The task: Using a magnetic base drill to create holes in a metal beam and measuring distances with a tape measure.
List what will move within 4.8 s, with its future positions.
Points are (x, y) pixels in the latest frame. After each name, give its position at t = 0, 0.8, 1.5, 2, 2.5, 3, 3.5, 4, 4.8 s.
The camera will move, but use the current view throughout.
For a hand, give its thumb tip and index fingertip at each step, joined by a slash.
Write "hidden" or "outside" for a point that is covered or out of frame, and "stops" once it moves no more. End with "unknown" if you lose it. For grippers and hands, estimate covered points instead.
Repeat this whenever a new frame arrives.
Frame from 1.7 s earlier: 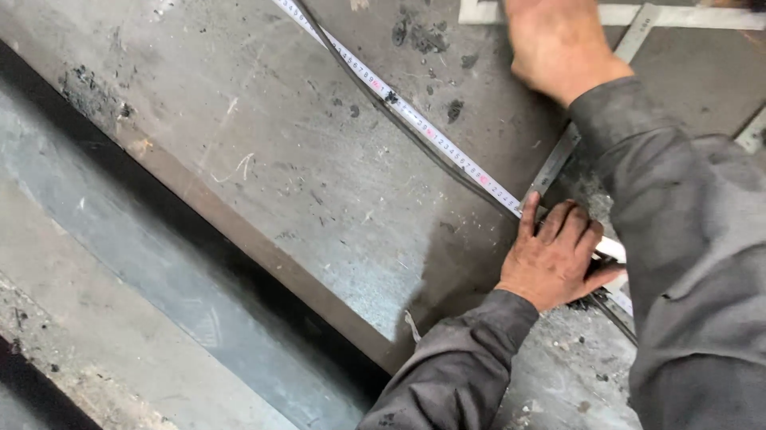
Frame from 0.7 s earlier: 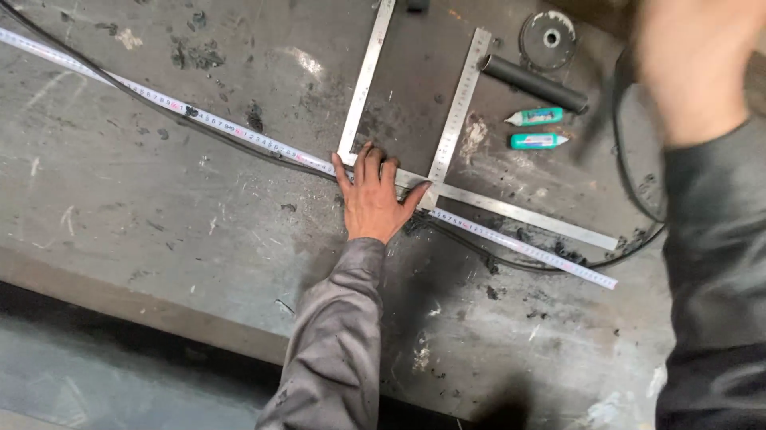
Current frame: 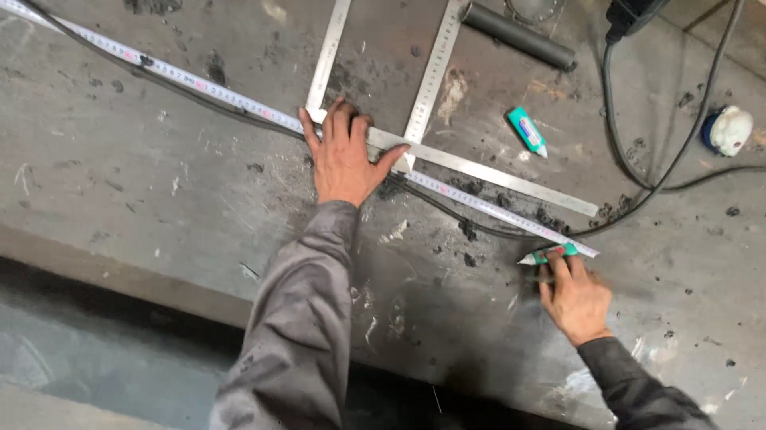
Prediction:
green correction pen: (549, 254) (551, 255) (549, 255) (550, 295) (572, 335) stops
large steel framing square: (437, 156) (464, 185) (478, 312) outside outside outside outside outside outside
try square with thick metal handle: (431, 84) (387, 111) (358, 270) (371, 353) stops
small flat steel L-square: hidden (596, 307) (585, 300) (569, 309) (581, 327) stops
left hand: (405, 147)/(366, 126) (376, 196)/(375, 163) (396, 386)/(393, 370) outside outside outside outside outside outside
right hand: (542, 270)/(554, 252) (535, 284)/(549, 253) (531, 281)/(557, 257) (548, 316)/(556, 299) outside outside outside outside outside

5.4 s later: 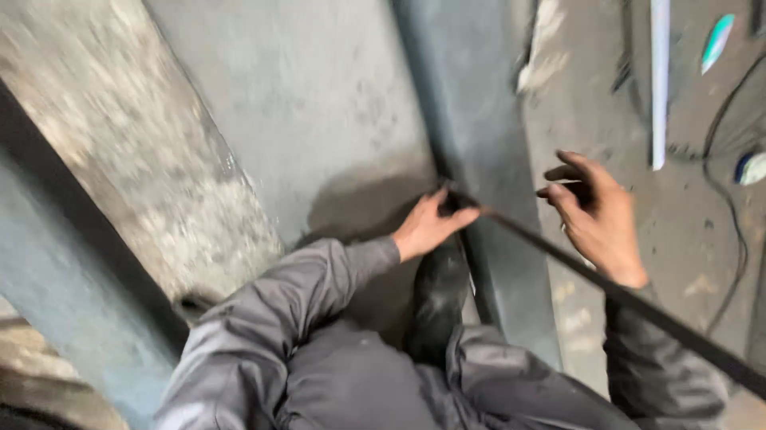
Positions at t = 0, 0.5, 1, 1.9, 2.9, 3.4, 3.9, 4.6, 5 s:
large steel framing square: (557, 253) (407, 266) (360, 225) (411, 239) (413, 253) (376, 264) (368, 270) (389, 247) (392, 259)
small flat steel L-square: (585, 230) (585, 230) (591, 260) (555, 247) (533, 149) (556, 137) (558, 134) (457, 213) (459, 227)
left hand: (473, 214)/(444, 186) (441, 211)/(429, 203) (418, 201)/(415, 194) (479, 213)/(451, 197) (483, 216)/(456, 204) (445, 210)/(431, 201) (432, 208)/(426, 200) (456, 219)/(434, 210) (446, 210)/(437, 207)
right hand: (555, 181)/(559, 153) (536, 126)/(558, 89) (606, 237)/(613, 231) (640, 217)/(640, 206) (546, 199)/(561, 192) (542, 180)/(543, 174) (537, 182)/(532, 175) (545, 189)/(537, 173) (543, 184)/(536, 166)

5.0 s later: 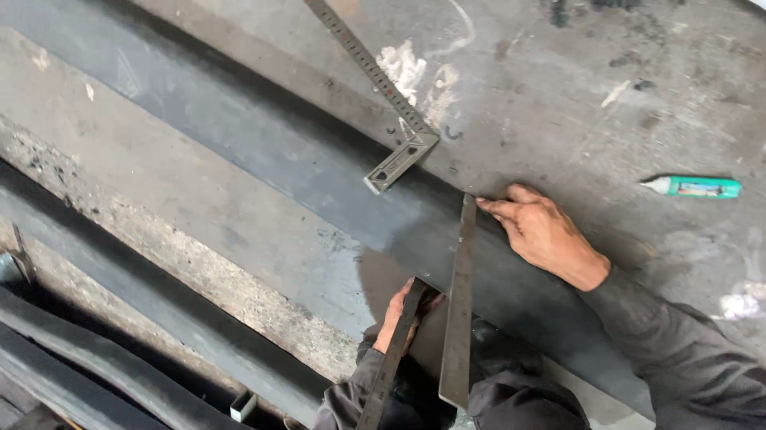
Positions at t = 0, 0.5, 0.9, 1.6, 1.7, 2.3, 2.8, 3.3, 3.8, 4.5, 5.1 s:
large steel framing square: (393, 352) (411, 354) (417, 357) (392, 362) (379, 363) (341, 361) (336, 374) (339, 365) (359, 365) stops
try square with thick metal handle: (383, 81) (383, 81) (383, 81) (383, 81) (383, 81) (383, 81) (383, 81) (383, 81) (383, 81) (368, 164) (389, 168)
small flat steel L-square: (461, 287) (472, 288) (479, 286) (456, 281) (450, 271) (436, 233) (451, 232) (459, 224) (462, 226) (468, 231) (472, 224)
left hand: (419, 289)/(432, 274) (423, 289)/(434, 269) (431, 310)/(429, 271) (417, 301)/(427, 271) (421, 307)/(424, 272) (406, 315)/(422, 277) (410, 316)/(427, 278) (416, 300)/(427, 276) (354, 261)/(358, 246) (292, 261)/(300, 239) (340, 258)/(338, 245)
right hand: (499, 218)/(479, 202) (500, 213)/(479, 197) (502, 217)/(483, 202) (500, 217)/(484, 207) (505, 219)/(487, 210) (488, 230)/(499, 211) (458, 322)/(485, 223) (454, 321)/(483, 225) (454, 321)/(485, 227) (456, 319)/(486, 226) (455, 314)/(484, 222)

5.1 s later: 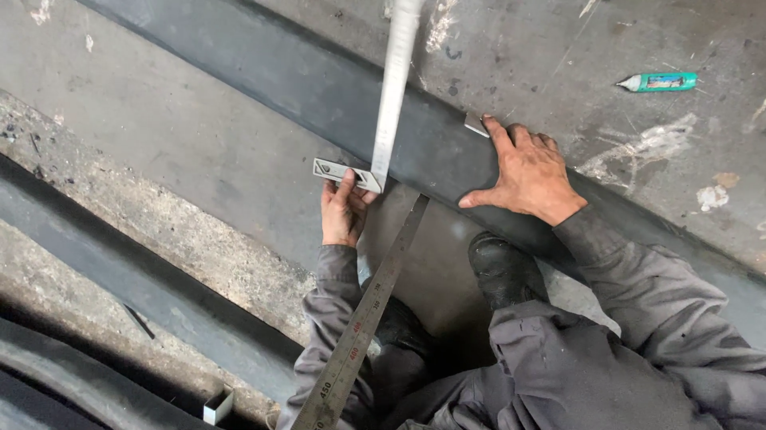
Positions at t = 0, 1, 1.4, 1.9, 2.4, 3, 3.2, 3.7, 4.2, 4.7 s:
try square with thick metal handle: (391, 102) (437, 143) (440, 140) (442, 137) (444, 137) (445, 139) (441, 139) (438, 162) (439, 167) (441, 168)
small flat steel L-square: (476, 124) (469, 124) (469, 125) (471, 128) (475, 134) (467, 140) (458, 152) (453, 188) (463, 181) (468, 177)
left hand: (349, 174)/(345, 167) (385, 202)/(375, 188) (386, 202)/(375, 189) (388, 200)/(375, 190) (389, 200)/(375, 190) (390, 201)/(378, 191) (390, 202)/(380, 198) (394, 200)/(384, 187) (392, 202)/(381, 191) (392, 203)/(381, 193)
right hand: (464, 210)/(488, 117) (465, 209)/(490, 117) (465, 209)/(491, 116) (468, 202)/(492, 112) (517, 146)/(549, 98) (558, 129)/(556, 120) (530, 129)/(525, 121) (506, 133)/(499, 118) (497, 137)/(491, 116) (496, 136)/(490, 118)

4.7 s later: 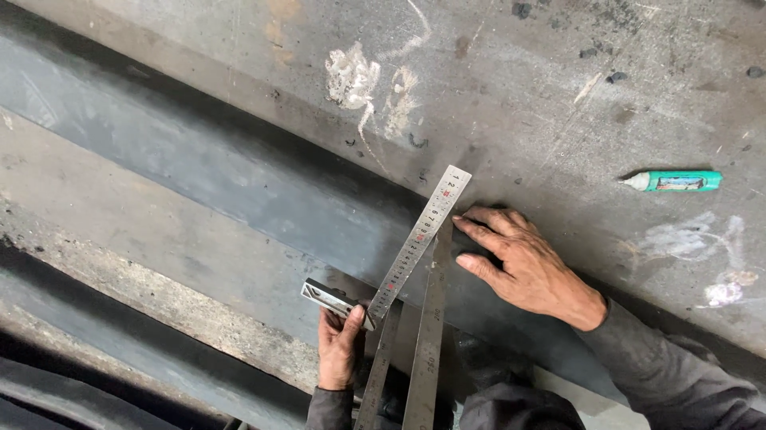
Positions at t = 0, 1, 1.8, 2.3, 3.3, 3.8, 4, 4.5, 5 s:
green correction pen: (673, 182) (673, 182) (673, 182) (673, 182) (693, 182) (591, 216) (453, 295) (434, 306) (428, 309)
small flat steel L-square: (432, 317) (433, 324) (430, 286) (436, 276) (473, 196) (493, 153) stops
left hand: (358, 311)/(348, 289) (357, 312)/(347, 297) (356, 310)/(343, 291) (340, 305)/(287, 297) (411, 281)/(345, 212) (406, 278)/(343, 212) (405, 276)/(340, 213) stops
right hand: (463, 263)/(459, 224) (464, 264)/(459, 226) (416, 280)/(457, 226) (420, 276)/(460, 229) (608, 217)/(629, 195) (587, 262)/(616, 249) (458, 323)/(461, 295) (427, 327)/(424, 311) (412, 324)/(411, 311)

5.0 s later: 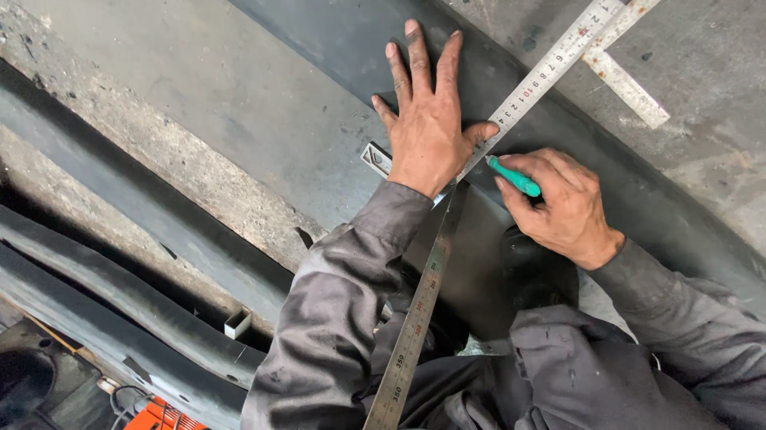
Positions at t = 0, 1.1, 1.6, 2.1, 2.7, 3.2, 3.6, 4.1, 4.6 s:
green correction pen: (513, 177) (523, 169) (523, 168) (511, 181) (525, 167) (508, 185) (509, 185) (468, 226) (458, 216)
large steel framing square: (419, 311) (419, 311) (419, 311) (419, 311) (419, 311) (419, 311) (419, 311) (391, 333) (300, 328)
try square with thick metal handle: (523, 98) (519, 105) (521, 103) (522, 103) (522, 104) (524, 102) (523, 104) (519, 108) (503, 92)
left hand: (494, 133)/(455, 34) (493, 136)/(456, 35) (493, 134)/(456, 35) (492, 138)/(457, 37) (493, 137)/(457, 36) (493, 137)/(458, 34) (493, 138)/(457, 36) (479, 142)/(429, 79) (431, 191)/(432, 170)
right hand: (501, 180)/(507, 162) (509, 165)/(519, 149) (509, 166)/(517, 151) (504, 171)/(512, 156) (510, 167)/(518, 152) (502, 176)/(506, 161) (500, 178)/(506, 164) (469, 231)/(458, 196) (447, 221)/(447, 207)

